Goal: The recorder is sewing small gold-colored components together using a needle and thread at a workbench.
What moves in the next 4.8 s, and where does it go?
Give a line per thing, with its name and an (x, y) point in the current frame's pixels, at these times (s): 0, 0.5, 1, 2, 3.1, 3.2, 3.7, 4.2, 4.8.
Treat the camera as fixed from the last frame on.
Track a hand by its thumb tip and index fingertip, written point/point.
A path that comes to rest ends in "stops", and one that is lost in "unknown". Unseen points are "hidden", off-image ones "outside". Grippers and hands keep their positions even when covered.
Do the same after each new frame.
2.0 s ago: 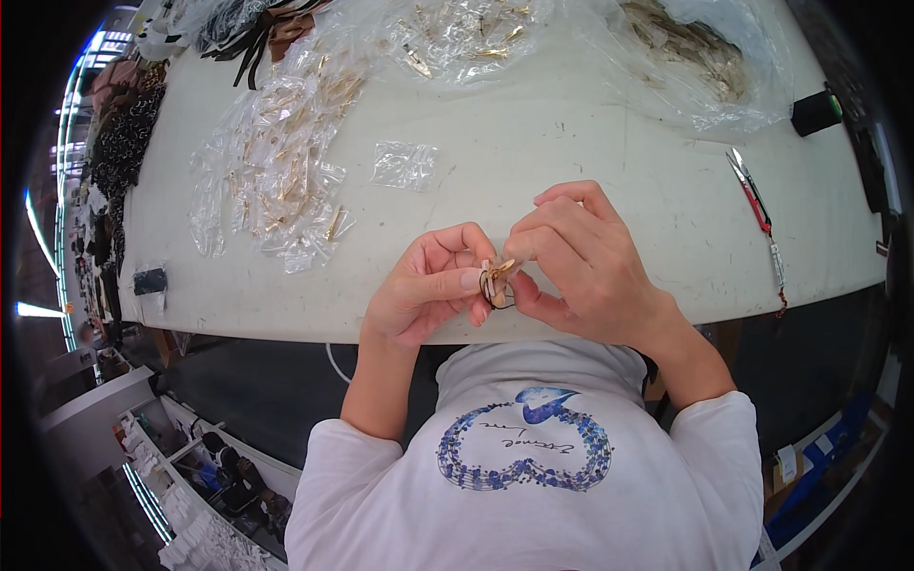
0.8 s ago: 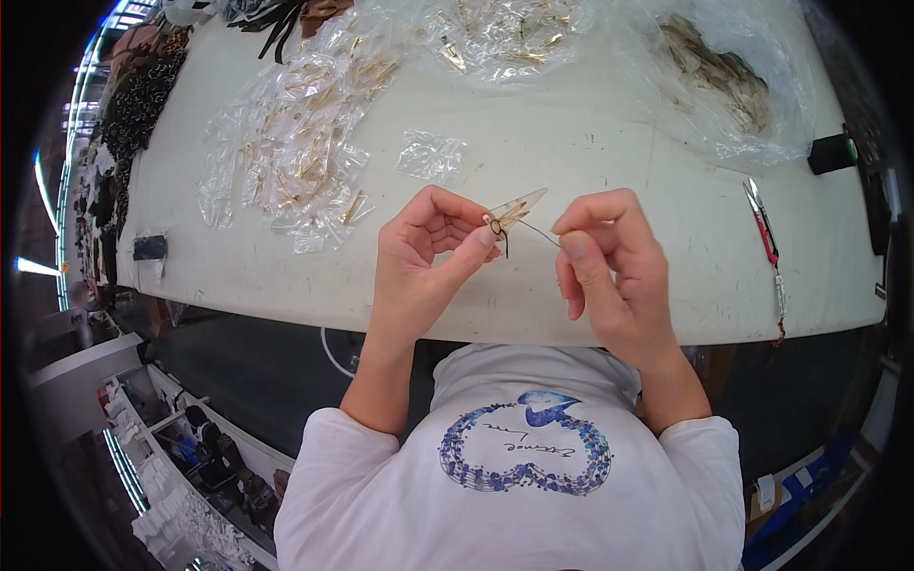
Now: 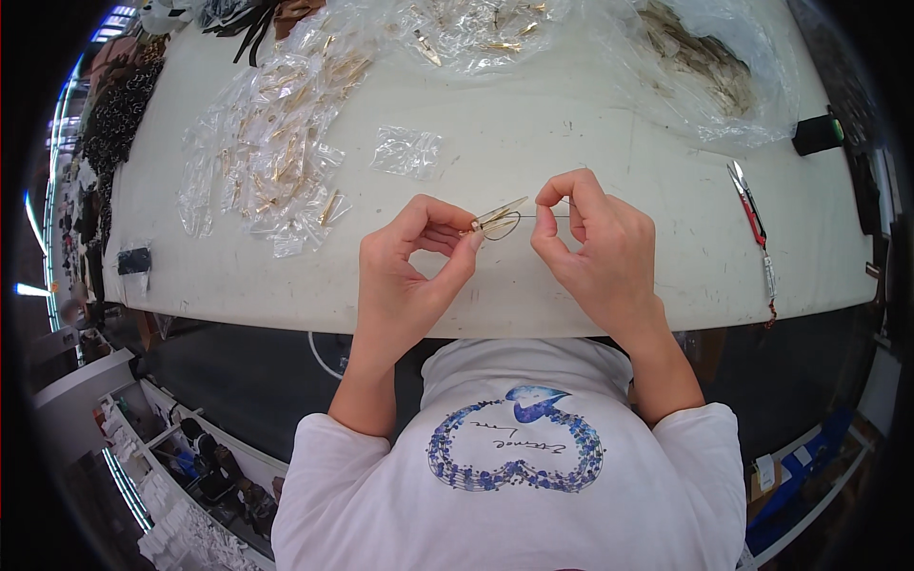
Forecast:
gold clasp with translucent triangular piece: (494, 217) (422, 179) (491, 205) (406, 186) (493, 207) (493, 208) (494, 212) (500, 220) (495, 234)
needle with black thread: (520, 218) (546, 197) (553, 211) (543, 200) (512, 204) (511, 205) (510, 210) (499, 197) (490, 200)
left hand: (476, 237)/(468, 226) (405, 198)/(410, 188) (467, 226)/(462, 206) (396, 202)/(406, 193) (466, 219)/(472, 207) unknown
right hand: (550, 213)/(557, 206) (676, 180)/(648, 178) (610, 179)/(588, 168) (684, 157)/(652, 148) (533, 213)/(522, 197) (531, 212)/(520, 197) (527, 216)/(519, 200) (530, 218)/(519, 202) (516, 247)/(503, 235)

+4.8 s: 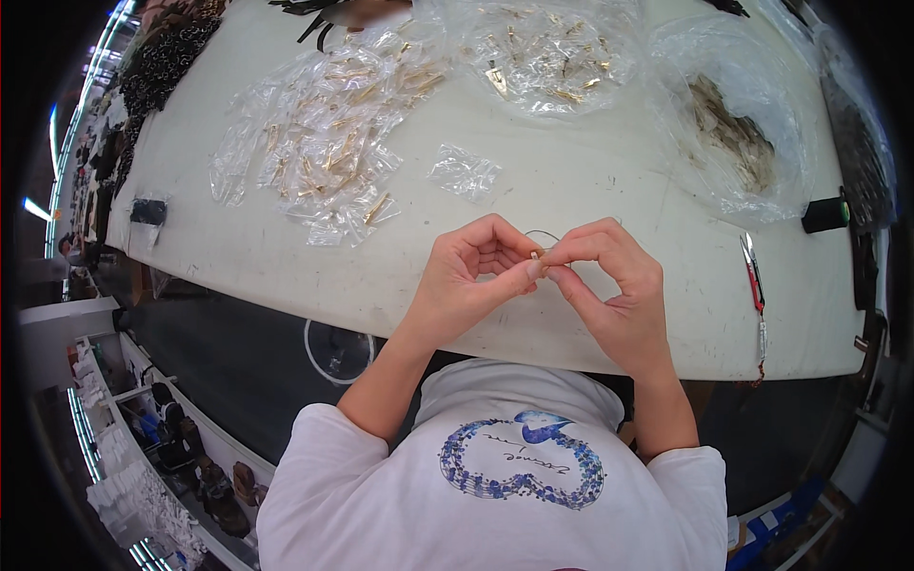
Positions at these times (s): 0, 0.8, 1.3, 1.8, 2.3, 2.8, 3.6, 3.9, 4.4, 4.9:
gold clasp with translucent triangular piece: (538, 264) (530, 235) (444, 170) (471, 182) (529, 235) (535, 239) (535, 235) (537, 235) (525, 228) (504, 223)
needle with black thread: (543, 233) (596, 240) (552, 220) (542, 224) (558, 247) (556, 252) (557, 253) (555, 256) (548, 245) (549, 229)
left hand: (537, 266)/(531, 253) (516, 251)/(512, 245) (428, 187)/(425, 179) (442, 200)/(452, 187) (511, 249)/(504, 229) (517, 251)/(509, 230) (519, 248)/(513, 226) (519, 247)/(513, 225) (506, 239)/(508, 231) (482, 228)/(500, 222)
right hand: (557, 279)/(550, 266) (628, 243)/(633, 229) (661, 282)/(655, 270) (587, 301)/(578, 286) (553, 276)/(576, 245) (560, 269)/(578, 247) (570, 259)/(579, 254) (569, 258)/(575, 253) (596, 235)/(602, 209) (605, 242)/(607, 233)

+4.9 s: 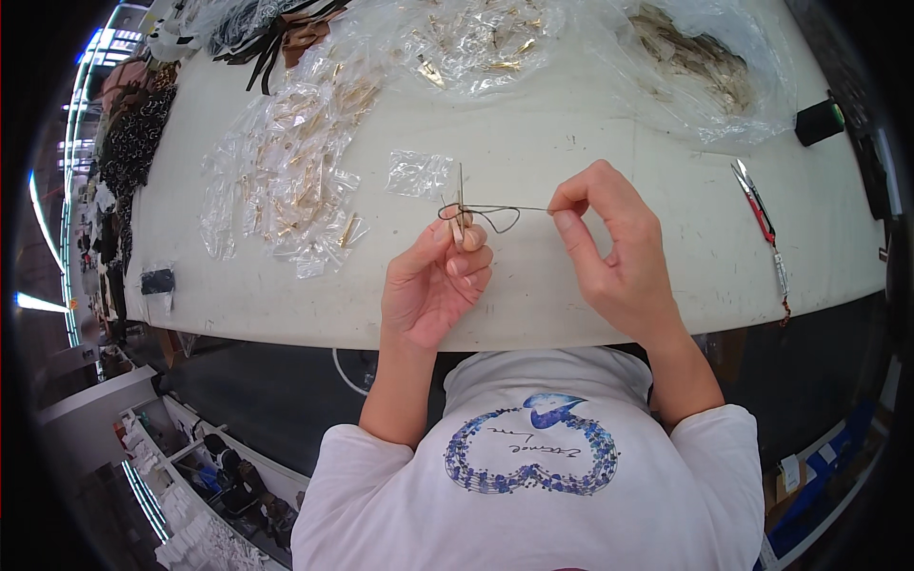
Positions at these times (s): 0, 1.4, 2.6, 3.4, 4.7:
gold clasp with translucent triangular piece: (460, 217) (515, 252) (518, 259) (520, 262) (515, 230)
left hand: (440, 228)/(456, 217) (500, 258)/(489, 245) (501, 263)/(494, 252) (503, 269)/(503, 252) (508, 242)/(505, 230)
right hand: (571, 211)/(571, 201) (551, 237)/(540, 225) (544, 248)/(532, 240) unknown

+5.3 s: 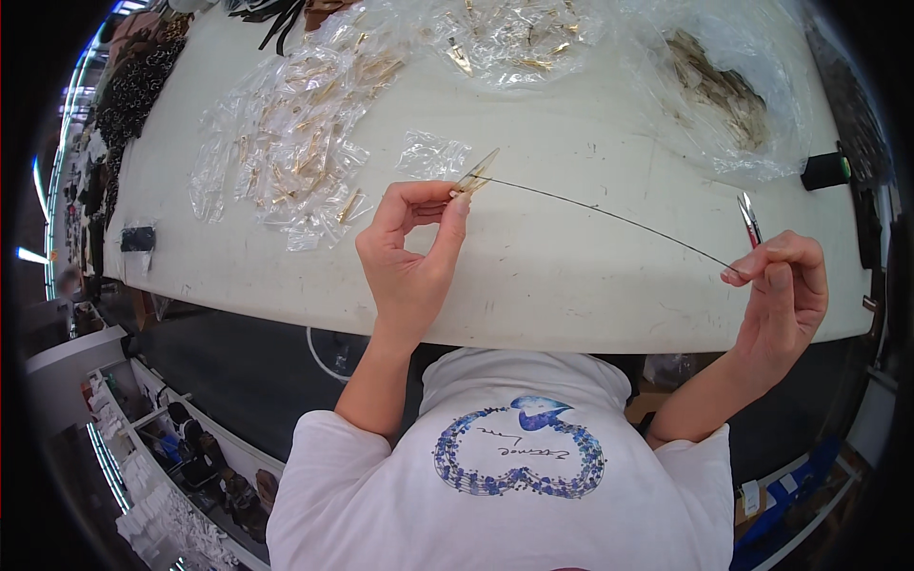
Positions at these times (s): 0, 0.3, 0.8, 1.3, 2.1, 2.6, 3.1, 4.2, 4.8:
gold clasp with translucent triangular piece: (474, 178) (454, 167) (494, 191) (511, 220) (522, 219) (528, 243) (490, 223) (528, 208) (548, 204)
needle with black thread: (607, 213) (607, 223) (546, 208) (528, 241) (520, 245) (554, 268) (535, 227) (559, 217) (580, 219)
left hand: (463, 205)/(451, 193) (444, 190)/(432, 182) (475, 210)/(474, 201) (490, 233)/(480, 219) (501, 238)/(494, 217) (503, 241)/(513, 237) (476, 240)/(496, 220) (501, 216)/(542, 200) (536, 228)/(535, 195)
right hand: (778, 259)/(770, 248) (777, 287)/(771, 287) (606, 227)/(599, 211) (536, 259)/(543, 217) (543, 240)/(565, 215) (562, 239)/(559, 227) (589, 221)/(587, 218) (578, 191)/(574, 182) (568, 179)/(570, 192)

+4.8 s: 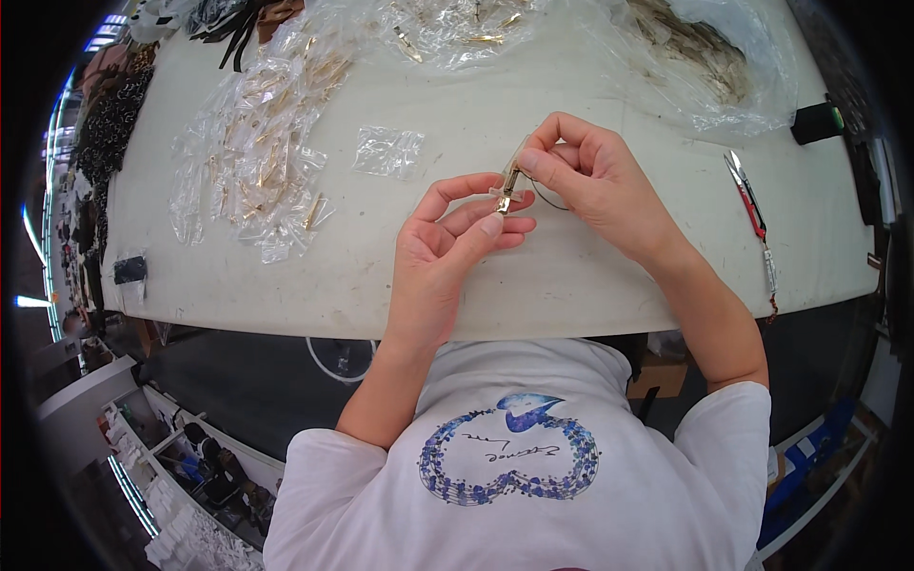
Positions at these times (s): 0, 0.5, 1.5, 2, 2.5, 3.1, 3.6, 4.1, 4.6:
gold clasp with translucent triangular piece: (508, 186) (503, 184) (525, 163) (502, 145) (519, 145) (509, 129) (508, 176) (504, 182) (512, 184)
needle with black thread: (546, 198) (522, 178) (555, 200) (590, 139) (622, 140) (608, 161) (529, 200) (536, 187) (537, 186)
left hand: (496, 213)/(494, 177) (496, 213)/(492, 179) (522, 145)/(527, 151) (496, 137)/(500, 141) (512, 159)/(509, 150) (502, 143)/(497, 138) (496, 200)/(495, 180) (494, 209)/(492, 186) (498, 212)/(497, 191)
right hand: (527, 156)/(532, 170) (525, 159)/(531, 172) (538, 142)/(546, 153) (693, 71)/(651, 52) (771, 97)/(742, 57) (768, 172)/(727, 148) (568, 208)/(561, 190) (520, 226)/(543, 217) (520, 220)/(539, 219)

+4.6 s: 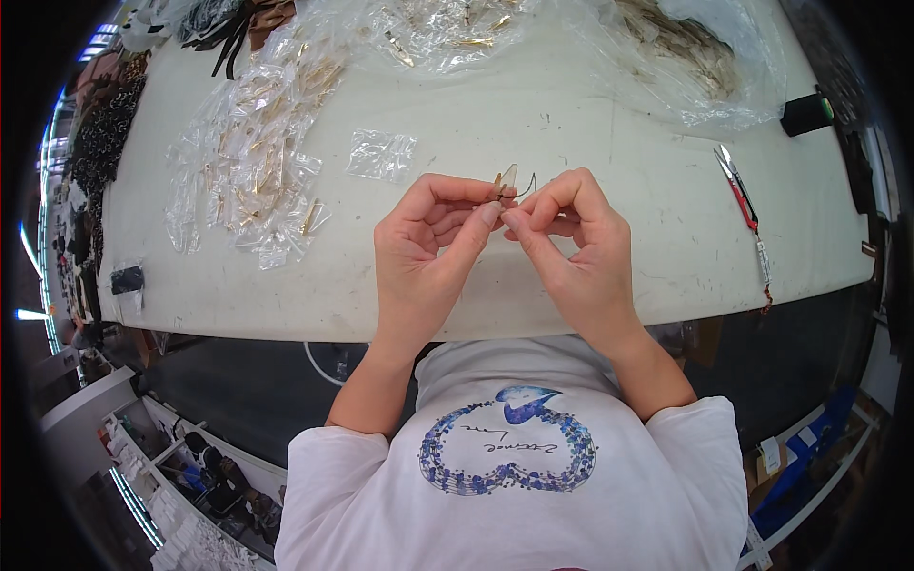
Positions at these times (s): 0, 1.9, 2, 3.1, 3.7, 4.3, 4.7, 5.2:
gold clasp with translucent triangular piece: (504, 184) (501, 186) (499, 184) (470, 168) (486, 193) (480, 195) (449, 169) (517, 210)
needle with black thread: (528, 186) (537, 263) (543, 256) (515, 201) (539, 204) (489, 207) (520, 185) (513, 236)
left hand: (491, 212)/(489, 192) (492, 203)/(487, 196) (492, 203)/(487, 195) (463, 169)/(468, 164) (475, 178)/(475, 177) (473, 177)/(472, 180) (437, 158)/(447, 159) (507, 197)/(503, 193)
right hand: (513, 219)/(532, 218) (537, 236)/(508, 239) (547, 225)/(516, 225) (537, 194)/(531, 189) (510, 202)/(517, 199) (508, 196)/(510, 191) (570, 204)/(559, 216) (532, 184)/(529, 165)

